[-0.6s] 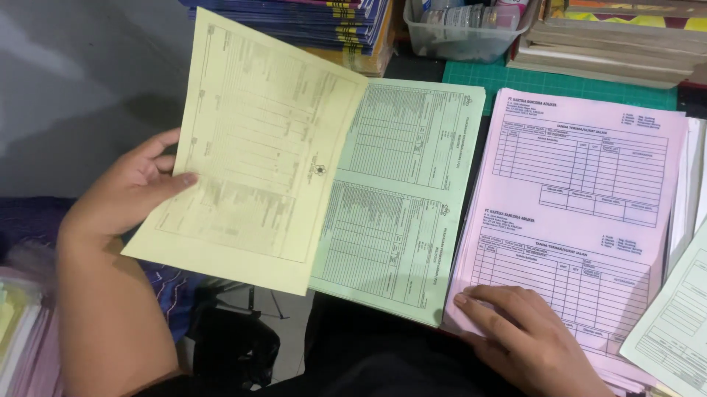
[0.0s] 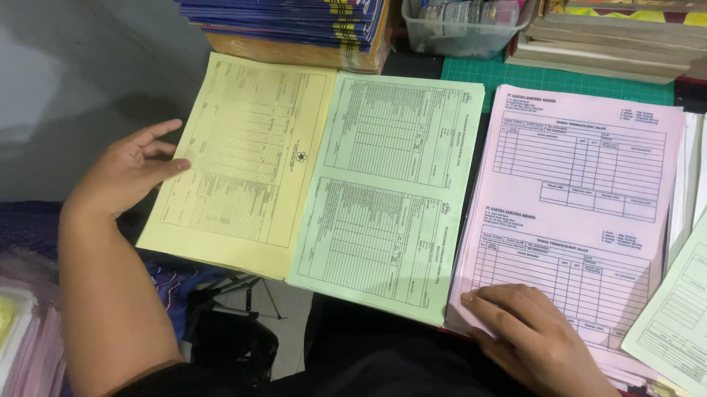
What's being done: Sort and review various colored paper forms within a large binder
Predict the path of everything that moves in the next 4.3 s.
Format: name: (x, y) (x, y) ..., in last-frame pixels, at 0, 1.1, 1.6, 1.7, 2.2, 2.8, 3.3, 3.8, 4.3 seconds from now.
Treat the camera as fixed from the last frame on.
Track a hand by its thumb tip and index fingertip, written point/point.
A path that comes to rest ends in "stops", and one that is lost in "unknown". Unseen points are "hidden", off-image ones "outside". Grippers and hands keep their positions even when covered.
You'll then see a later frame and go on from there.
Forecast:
green paper form with boxes: (678, 320) (678, 320) outside outside outside outside (690, 276) (568, 283) (443, 221)
left hand: (187, 166)/(182, 123) (443, 314)/(454, 290) (435, 305)/(453, 268) (434, 304)/(450, 266) (434, 302)/(448, 265) (431, 303)/(447, 266) (434, 309)/(450, 271) (387, 261)/(397, 251) (365, 291)/(369, 291)
right hand: (473, 329)/(465, 298) outside/(690, 361) outside/(705, 373) outside outside outside unknown

